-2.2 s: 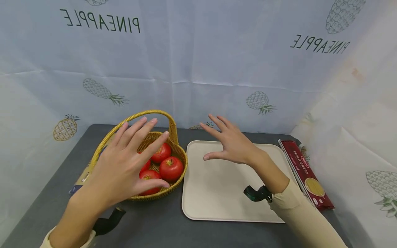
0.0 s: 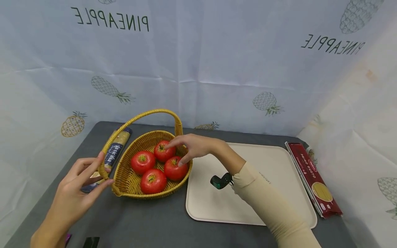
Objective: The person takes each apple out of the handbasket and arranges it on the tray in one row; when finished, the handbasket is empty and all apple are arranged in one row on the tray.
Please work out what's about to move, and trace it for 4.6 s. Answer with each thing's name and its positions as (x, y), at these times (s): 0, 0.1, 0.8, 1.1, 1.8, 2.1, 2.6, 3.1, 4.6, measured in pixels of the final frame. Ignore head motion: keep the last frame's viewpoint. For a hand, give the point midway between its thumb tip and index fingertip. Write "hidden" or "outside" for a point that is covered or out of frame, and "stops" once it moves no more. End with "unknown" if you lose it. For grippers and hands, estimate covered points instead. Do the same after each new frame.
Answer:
right hand: (170, 158) (171, 159) (168, 167) (168, 169) (167, 170) (167, 172) (167, 174) (167, 176) (167, 168)

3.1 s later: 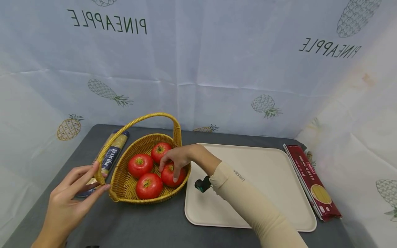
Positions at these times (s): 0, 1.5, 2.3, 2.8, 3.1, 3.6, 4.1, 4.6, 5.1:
red apple: (173, 175) (171, 166) (191, 158) (208, 158) (212, 160) (211, 165) (209, 172) stops
right hand: (165, 179) (165, 171) (187, 163) (205, 162) (207, 164) (207, 169) (204, 176) stops

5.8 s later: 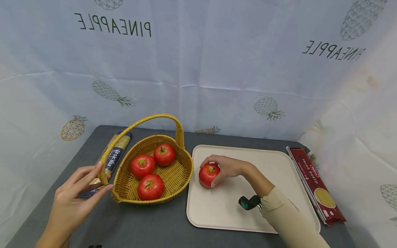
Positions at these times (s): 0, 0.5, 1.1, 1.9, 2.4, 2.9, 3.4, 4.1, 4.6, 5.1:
right hand: (206, 179) (206, 178) (206, 166) (184, 173) (171, 174) (158, 178) (146, 182) (138, 186) (138, 190) (141, 193)

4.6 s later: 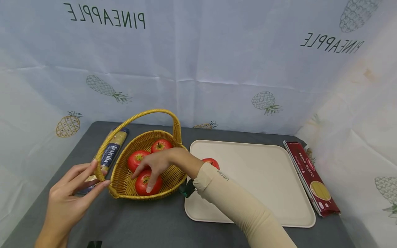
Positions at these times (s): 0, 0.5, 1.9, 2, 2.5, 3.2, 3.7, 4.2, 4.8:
red apple: (149, 183) (150, 183) (158, 183) (158, 183) (158, 184) (158, 182) (159, 177) (163, 174) (170, 164)
right hand: (136, 187) (139, 189) (148, 191) (148, 191) (149, 192) (149, 190) (149, 184) (154, 179) (162, 168)

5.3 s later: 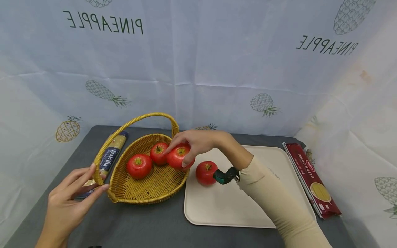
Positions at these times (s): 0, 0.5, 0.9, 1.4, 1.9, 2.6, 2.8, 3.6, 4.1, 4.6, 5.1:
red apple: (181, 157) (194, 151) (208, 148) (222, 148) (234, 152) (239, 164) (238, 166) (234, 173) (234, 173) stops
right hand: (172, 161) (190, 155) (204, 153) (218, 151) (231, 156) (236, 166) (235, 169) (232, 174) (231, 175) stops

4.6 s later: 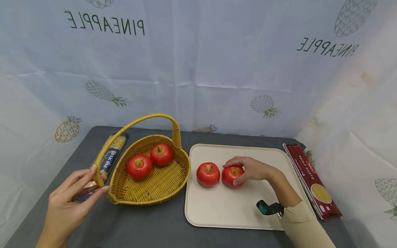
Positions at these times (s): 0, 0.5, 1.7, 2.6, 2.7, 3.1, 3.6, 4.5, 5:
right hand: (229, 178) (229, 178) (224, 161) (194, 166) (192, 165) (182, 163) (172, 162) (163, 156) (158, 156)

